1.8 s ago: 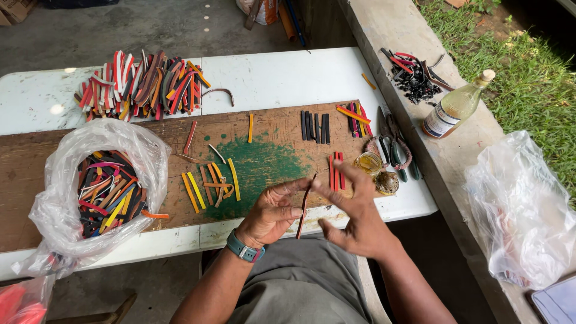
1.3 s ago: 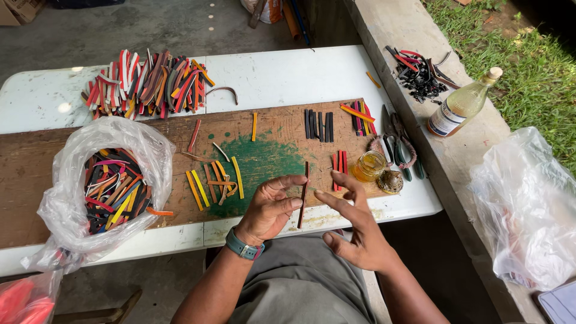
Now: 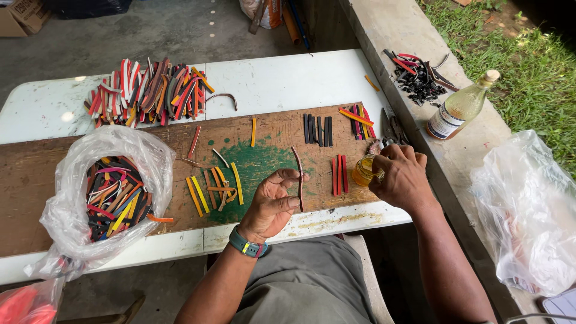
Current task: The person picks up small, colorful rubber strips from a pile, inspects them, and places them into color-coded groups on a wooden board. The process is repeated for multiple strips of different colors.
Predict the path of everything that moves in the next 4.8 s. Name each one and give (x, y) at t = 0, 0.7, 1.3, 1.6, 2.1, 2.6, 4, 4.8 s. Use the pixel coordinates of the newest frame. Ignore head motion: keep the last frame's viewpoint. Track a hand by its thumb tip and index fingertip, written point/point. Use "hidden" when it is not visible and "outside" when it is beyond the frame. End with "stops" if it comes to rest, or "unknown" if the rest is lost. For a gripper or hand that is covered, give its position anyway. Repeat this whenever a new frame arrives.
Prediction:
dark reddish-brown rubber strip: (300, 178) (316, 177) (313, 187) (309, 191) (259, 198) stops
red and white rubber strip: (194, 142) (194, 142) (194, 142) (194, 142) (194, 142) (194, 142) (245, 151) (276, 165)
left hand: (297, 201)/(298, 175) (308, 201)/(313, 167) (305, 211)/(313, 174) (300, 215)/(308, 179) (260, 217)/(259, 191) (246, 198)/(242, 183) (254, 190)/(247, 160) (271, 175)/(272, 179)
right hand: (375, 181)/(377, 170) (335, 243)/(322, 201) (323, 240)/(311, 209) (323, 220)/(319, 188) (333, 226)/(340, 192) (332, 225)/(339, 194) (379, 182)/(378, 160) (323, 227)/(319, 208)

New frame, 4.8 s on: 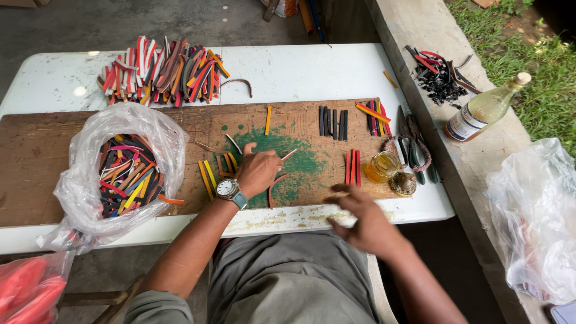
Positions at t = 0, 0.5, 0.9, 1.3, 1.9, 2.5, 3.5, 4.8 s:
red and white rubber strip: (286, 157) (274, 151) (255, 141) (251, 129) (242, 123) (268, 141) (341, 196) (327, 187)
left hand: (278, 167)/(279, 170) (271, 162)/(269, 163) (263, 169)/(254, 152) (258, 151)/(251, 141) (243, 136)/(244, 130) (267, 154)/(268, 142) (321, 200)/(330, 173) (311, 191)/(318, 170)
right hand: (331, 221)/(328, 202) (282, 245)/(275, 220) (268, 250)/(262, 219) (357, 194)/(362, 166) (375, 191)/(376, 168) (394, 195)/(393, 167) (350, 221)/(348, 169) (332, 233)/(325, 197)

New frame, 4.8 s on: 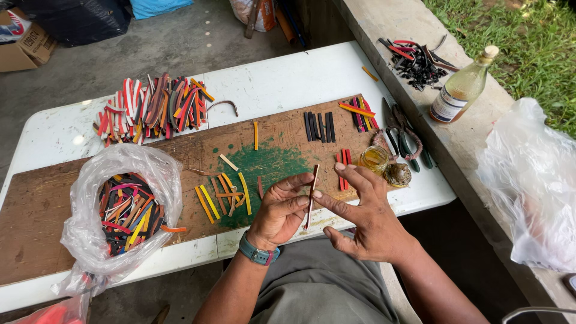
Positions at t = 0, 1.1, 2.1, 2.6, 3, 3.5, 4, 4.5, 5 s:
red and white rubber strip: (311, 196) (309, 182) (233, 213) (248, 203) stops
thin brown and white rubber strip: (201, 172) (201, 172) (201, 172) (201, 172) (201, 172) (201, 172) (214, 177) (207, 157) (244, 162)
left hand: (305, 201)/(308, 179) (306, 212)/(307, 168) (239, 215)/(239, 201) (253, 207)/(249, 191) (251, 202)/(243, 188) (197, 181)/(197, 170) (200, 181)/(208, 173) (206, 170)/(210, 165) (248, 179)/(247, 173)
right hand: (329, 240)/(315, 205) (332, 254)/(320, 218) (304, 226)/(302, 200) unknown

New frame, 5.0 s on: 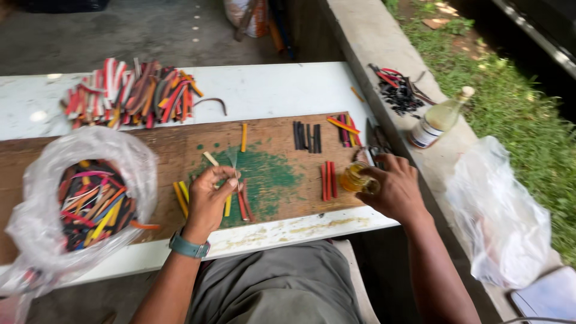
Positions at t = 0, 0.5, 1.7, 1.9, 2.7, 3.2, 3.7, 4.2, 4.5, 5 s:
thin brown and white rubber strip: (234, 160) (264, 192) (298, 216) (298, 216) (292, 209) (294, 207) stops
left hand: (236, 179)/(236, 172) (267, 208)/(267, 196) (291, 224)/(299, 191) (291, 224)/(298, 191) (285, 216)/(289, 196) (290, 212)/(288, 202) (292, 216)/(293, 194) (286, 219)/(291, 189) stops
right hand: (358, 195)/(360, 172) (353, 195)/(354, 171) (319, 237)/(310, 196) (317, 242)/(308, 201) (320, 258)/(315, 224) (321, 246)/(308, 206) (309, 243)/(305, 207) (302, 261)/(294, 221) (304, 252)/(299, 221) (305, 266)/(299, 235)

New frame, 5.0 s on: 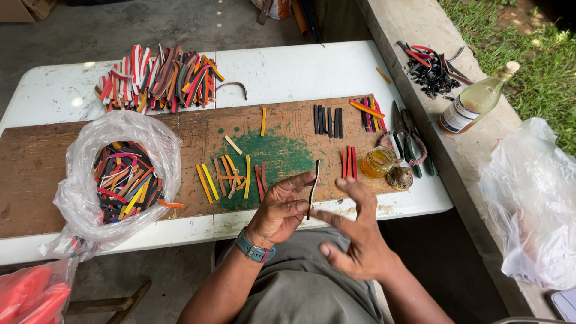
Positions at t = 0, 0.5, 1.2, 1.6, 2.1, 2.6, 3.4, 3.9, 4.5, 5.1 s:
thin brown and white rubber strip: (312, 189) (311, 189) (251, 205) (256, 201) (253, 203) (249, 197) stops
handful of mixed rubber strips: hidden hidden hidden hidden hidden hidden (119, 174) (92, 148) (181, 94) (237, 124)
left hand: (304, 205)/(313, 176) (305, 204)/(312, 175) (253, 204)/(246, 180) (257, 202)/(252, 177) (251, 199)/(242, 183) (302, 240)/(301, 220) (137, 171)/(143, 162) (133, 147)/(137, 134) (206, 98)/(215, 88) (241, 117)/(244, 101)
right hand: (321, 250)/(316, 219) (323, 261)/(314, 229) (347, 222)/(353, 188) (350, 220)/(356, 188) (349, 217)/(352, 187) (344, 183)/(350, 144) (333, 205)/(341, 176) (333, 208)/(340, 180) (335, 210)/(343, 183) (340, 213)/(345, 191)

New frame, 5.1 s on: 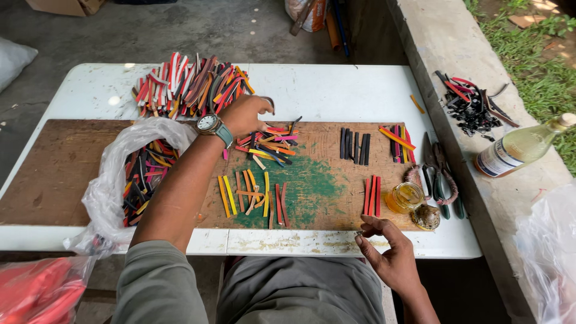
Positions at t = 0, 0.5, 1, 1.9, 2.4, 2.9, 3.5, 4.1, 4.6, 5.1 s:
yellow and red rubber strip: hidden hidden hidden (285, 146) (274, 123) (275, 118) (264, 124) (310, 168) (427, 98) (394, 100)
black rubber strip: hidden hidden hidden hidden hidden hidden (252, 149) (287, 170) (274, 154) (317, 181)
left hand: (265, 129)/(270, 113) (262, 137)/(266, 138) (273, 153)/(276, 153) (283, 145)/(285, 145) (272, 121)/(269, 111) (267, 118)/(270, 112) (269, 128)/(263, 124) (296, 159)/(297, 159) (277, 161)/(282, 144) (323, 188)/(320, 158)
right hand: (359, 239)/(365, 217) (383, 233)/(393, 210) (399, 211)/(405, 185) (402, 216)/(403, 191) (409, 215)/(416, 193) (401, 196)/(424, 168) (379, 197)/(404, 166) (326, 181)/(342, 143) (428, 114)/(448, 97) (328, 202)/(353, 166)

